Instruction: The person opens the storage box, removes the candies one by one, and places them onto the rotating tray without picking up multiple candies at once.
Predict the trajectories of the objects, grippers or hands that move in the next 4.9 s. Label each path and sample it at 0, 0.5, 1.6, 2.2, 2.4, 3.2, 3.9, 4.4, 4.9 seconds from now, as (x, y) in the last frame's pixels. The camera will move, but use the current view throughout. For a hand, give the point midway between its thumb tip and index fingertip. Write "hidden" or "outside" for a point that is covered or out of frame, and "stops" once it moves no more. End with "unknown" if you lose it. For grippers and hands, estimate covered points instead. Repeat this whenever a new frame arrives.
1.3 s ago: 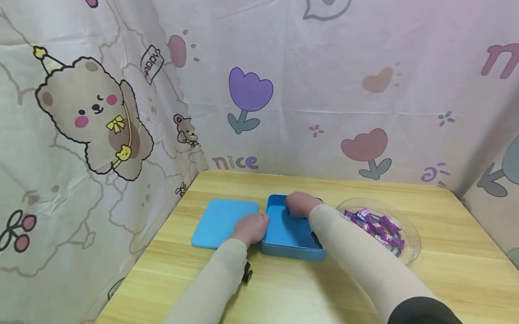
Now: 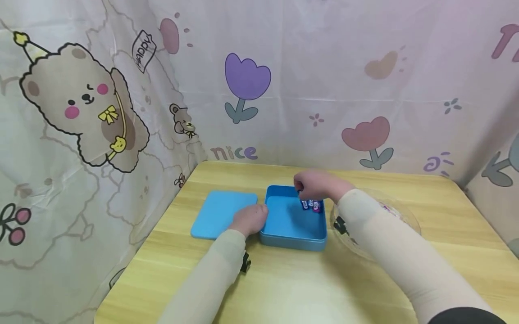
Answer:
purple wrapped candy: (299, 191) (343, 208) (367, 234) hidden hidden hidden hidden hidden hidden
right hand: (296, 195) (343, 209) (368, 237) (362, 232) (344, 220) (298, 192) (295, 203) (291, 203) (289, 203)

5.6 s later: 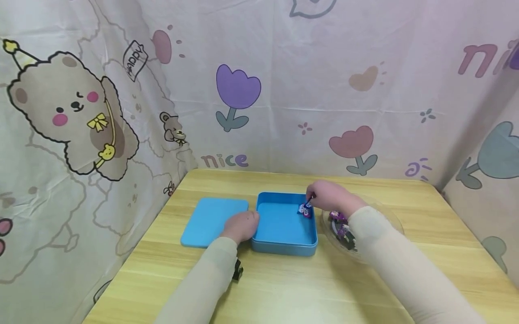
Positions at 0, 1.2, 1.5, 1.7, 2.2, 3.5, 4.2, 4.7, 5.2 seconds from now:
purple wrapped candy: (309, 202) (332, 215) hidden hidden hidden hidden hidden hidden hidden
purple wrapped candy: (302, 209) (302, 209) (302, 209) (302, 209) (302, 209) hidden hidden (323, 202) (339, 214)
right hand: (307, 203) (329, 216) (315, 209) (305, 207) (290, 206) (284, 209) (281, 213) (318, 210) (340, 221)

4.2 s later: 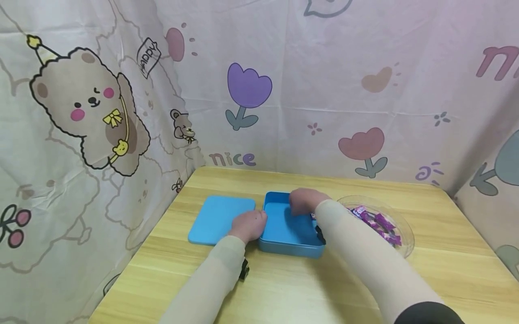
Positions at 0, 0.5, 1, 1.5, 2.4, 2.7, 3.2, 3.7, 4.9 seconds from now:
purple wrapped candy: hidden (331, 204) (348, 216) hidden hidden hidden hidden hidden hidden
right hand: (289, 213) (327, 212) (349, 223) (346, 222) (315, 210) (305, 213) (303, 216) (298, 214) (298, 214)

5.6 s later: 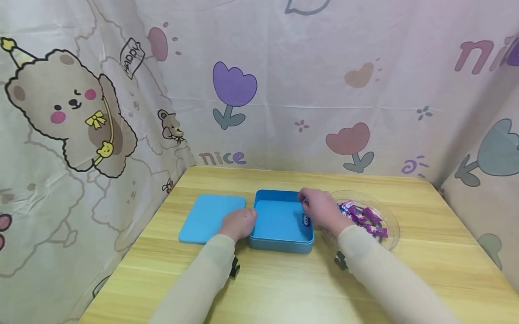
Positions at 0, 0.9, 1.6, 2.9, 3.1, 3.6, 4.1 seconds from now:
purple wrapped candy: (305, 202) (349, 216) hidden hidden hidden hidden hidden
purple wrapped candy: (306, 220) (306, 220) (306, 220) hidden hidden hidden (313, 205)
right hand: (296, 201) (344, 226) (347, 222) (295, 219) (294, 221) (289, 220) (307, 209)

